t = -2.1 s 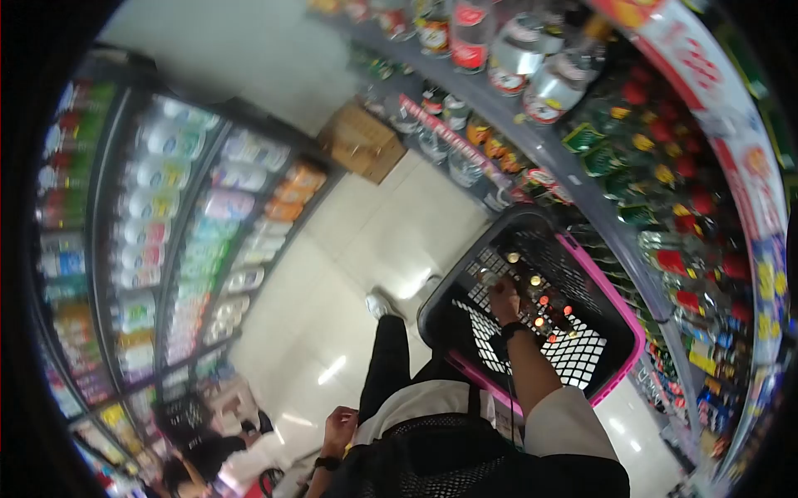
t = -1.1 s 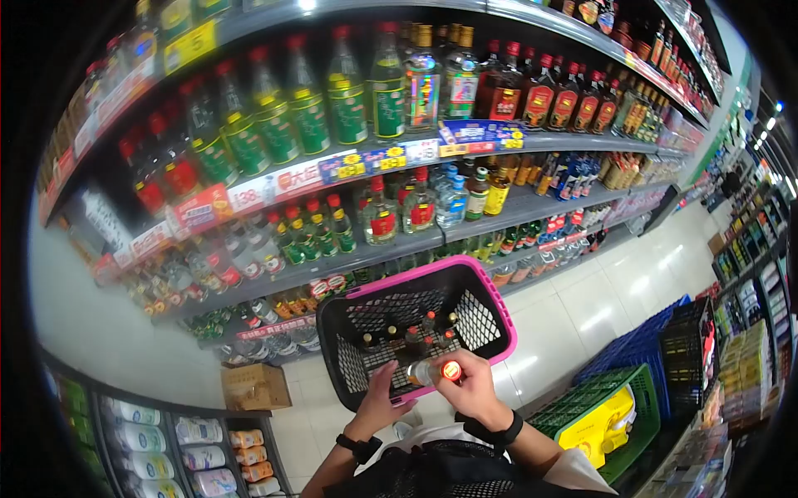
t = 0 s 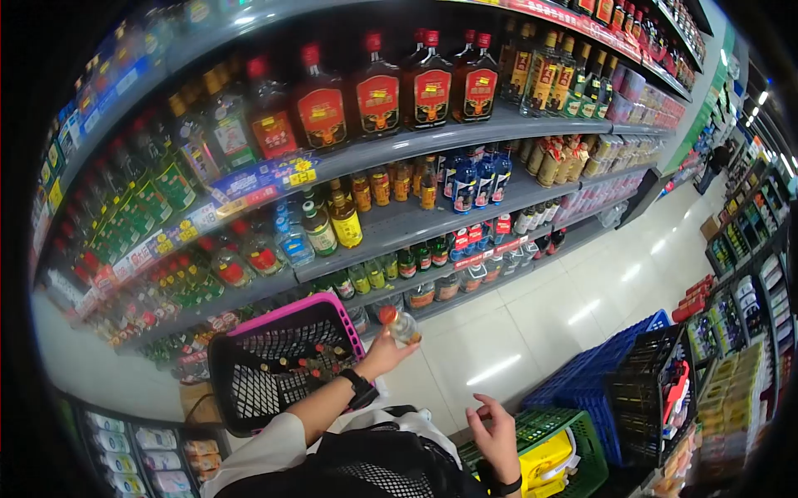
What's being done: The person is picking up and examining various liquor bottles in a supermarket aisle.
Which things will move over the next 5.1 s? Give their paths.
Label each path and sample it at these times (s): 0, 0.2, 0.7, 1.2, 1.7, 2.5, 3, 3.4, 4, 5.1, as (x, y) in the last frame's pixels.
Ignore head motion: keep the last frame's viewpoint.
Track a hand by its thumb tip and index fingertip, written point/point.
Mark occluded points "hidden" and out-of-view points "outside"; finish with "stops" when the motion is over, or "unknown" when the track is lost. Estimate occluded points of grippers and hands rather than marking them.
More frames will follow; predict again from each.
small clear bottle with orange label and red cap: (399, 325) (401, 271) (408, 203) (413, 208) stops
left hand: (417, 346)/(409, 320) (419, 296)/(398, 274) (422, 217)/(407, 205) (421, 212)/(407, 201) (422, 214)/(406, 201) (469, 347)/(467, 337) (463, 455)/(461, 452) (426, 489)/(424, 487) outside outside
right hand: (470, 409)/(476, 395) (497, 398)/(502, 386) (525, 318)/(527, 310) (525, 257)/(524, 252) (528, 247)/(525, 242) (554, 285)/(548, 279) (537, 346)/(528, 341) (457, 420)/(448, 414) (342, 465)/(341, 460) (329, 405)/(331, 401)

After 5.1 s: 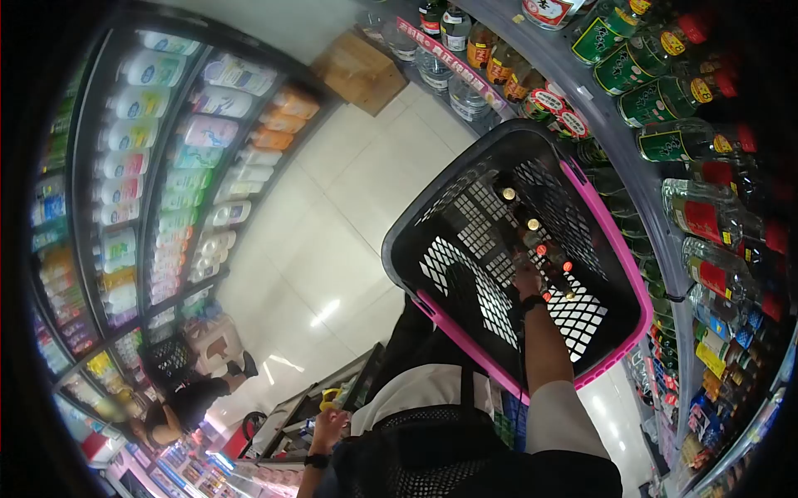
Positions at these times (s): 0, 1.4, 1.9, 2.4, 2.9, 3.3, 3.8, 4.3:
small clear bottle with orange label and red cap: (520, 259) (562, 485) outside (697, 427) (742, 369) (739, 367) stops
left hand: (344, 409)/(344, 411) (541, 464)/(564, 438) (610, 495)/(626, 474) (685, 439)/(700, 422) (736, 379)/(746, 362) (739, 369)/(743, 358) (735, 366)/(744, 352) (664, 432)/(668, 427)
right hand: (515, 261)/(518, 257) outside outside outside (674, 488)/(684, 482) (698, 470)/(706, 462) (698, 474)/(708, 465) (666, 489)/(675, 480)

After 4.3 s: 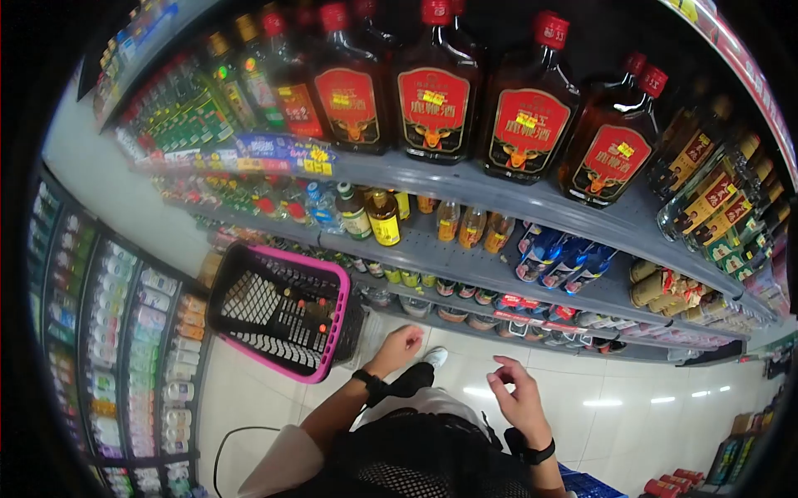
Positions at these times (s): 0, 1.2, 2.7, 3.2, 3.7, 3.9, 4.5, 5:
small clear bottle with orange label and red cap: hidden hidden (272, 319) (185, 313) (246, 368) (314, 383) (465, 282) (498, 240)
left hand: (422, 337)/(421, 330) (263, 458)/(267, 458) (191, 375)/(194, 375) (192, 349)/(194, 341) (260, 373)/(269, 351) (324, 390)/(337, 366) (470, 306)/(468, 277) (508, 254)/(502, 235)
right hand: (491, 376)/(497, 357) (262, 400)/(266, 392) (273, 316)/(278, 314) (191, 319)/(191, 313) (230, 373)/(226, 367) (297, 393)/(298, 380) (445, 427)/(471, 412) (516, 361)/(530, 347)

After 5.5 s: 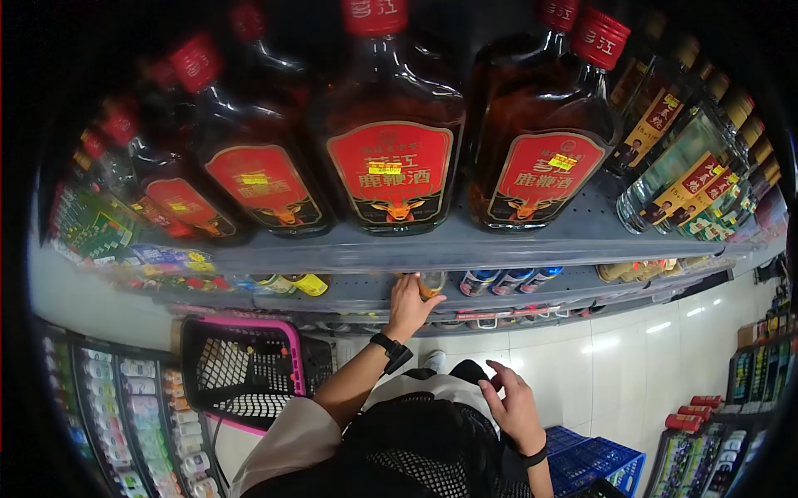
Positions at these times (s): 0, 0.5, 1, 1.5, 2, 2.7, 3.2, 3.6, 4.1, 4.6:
small clear bottle with orange label and red cap: hidden hidden hidden hidden hidden (282, 402) (299, 389) (259, 392) (184, 384) (163, 408)
left hand: (441, 293)/(420, 268) (441, 302)/(417, 277) (430, 346)/(413, 327) (351, 489)/(349, 484) outside outside (218, 475)/(219, 476) (205, 463)/(205, 460) (165, 414)/(165, 409) (179, 414)/(173, 399)
right hand: (483, 382)/(490, 361) (495, 396)/(503, 374) (503, 449)/(507, 433) (394, 491)/(391, 480) (261, 484)/(263, 477) (276, 401)/(285, 396) (295, 397)/(299, 388) (259, 394)/(264, 392) (187, 394)/(187, 392) (155, 415)/(145, 403)

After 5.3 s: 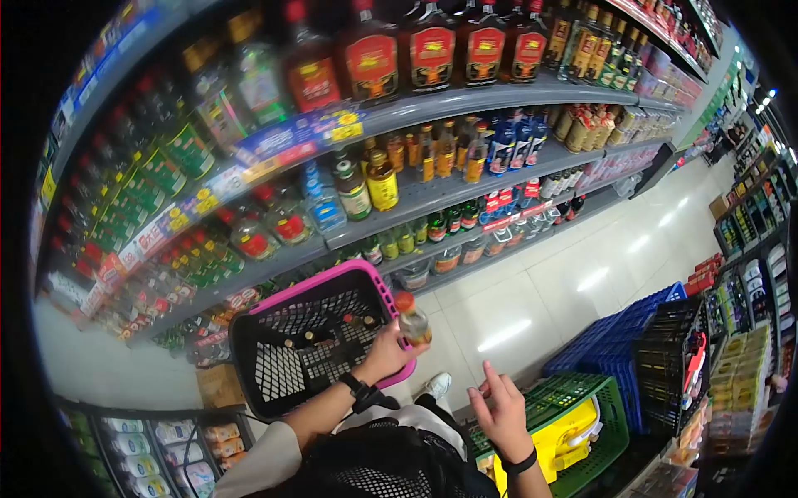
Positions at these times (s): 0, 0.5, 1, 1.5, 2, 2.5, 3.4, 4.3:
small clear bottle with orange label and red cap: (411, 321) (446, 191) (453, 160) (459, 170) (459, 169) (460, 177) stops
left hand: (424, 343)/(415, 321) (467, 214)/(453, 200) (471, 171)/(459, 162) (471, 178)/(455, 162) (476, 172)/(459, 163) (487, 193)/(470, 185) (478, 441)/(475, 443) outside
right hand: (468, 392)/(479, 362) (563, 380)/(578, 360) (577, 278)/(579, 265) (564, 219)/(560, 212) (579, 194)/(575, 192) (578, 186)/(573, 186) (488, 355)/(483, 355) (324, 421)/(324, 418)

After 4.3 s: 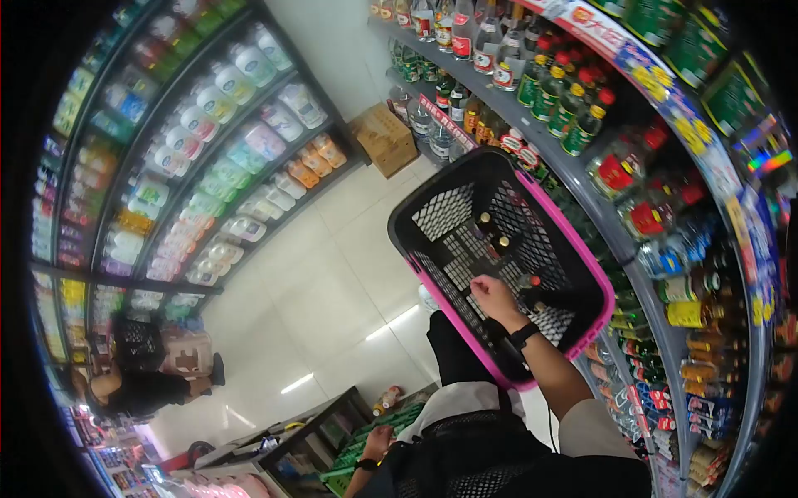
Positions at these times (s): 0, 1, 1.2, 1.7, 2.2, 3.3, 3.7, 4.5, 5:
dark flat liquor bottle with gold cap and blue label: (485, 227) (468, 221) (468, 213) (474, 191) (563, 349) (655, 474) (675, 470) (711, 461) (721, 435)
left hand: (392, 426)/(392, 424) (315, 340)/(315, 342) (317, 278)/(317, 276) (434, 179)/(455, 144) (544, 359)/(568, 331) (650, 488)/(664, 470) (680, 479)/(690, 466) (629, 414)/(625, 409) (592, 473)/(589, 469)
right hand: (471, 285)/(472, 281) (470, 213)/(478, 211) (467, 204)/(475, 203) (494, 171)/(505, 168) (632, 357)/(633, 352) (652, 487)/(669, 496) (681, 473)/(690, 477) (719, 454)/(728, 454) (724, 437)/(731, 440)

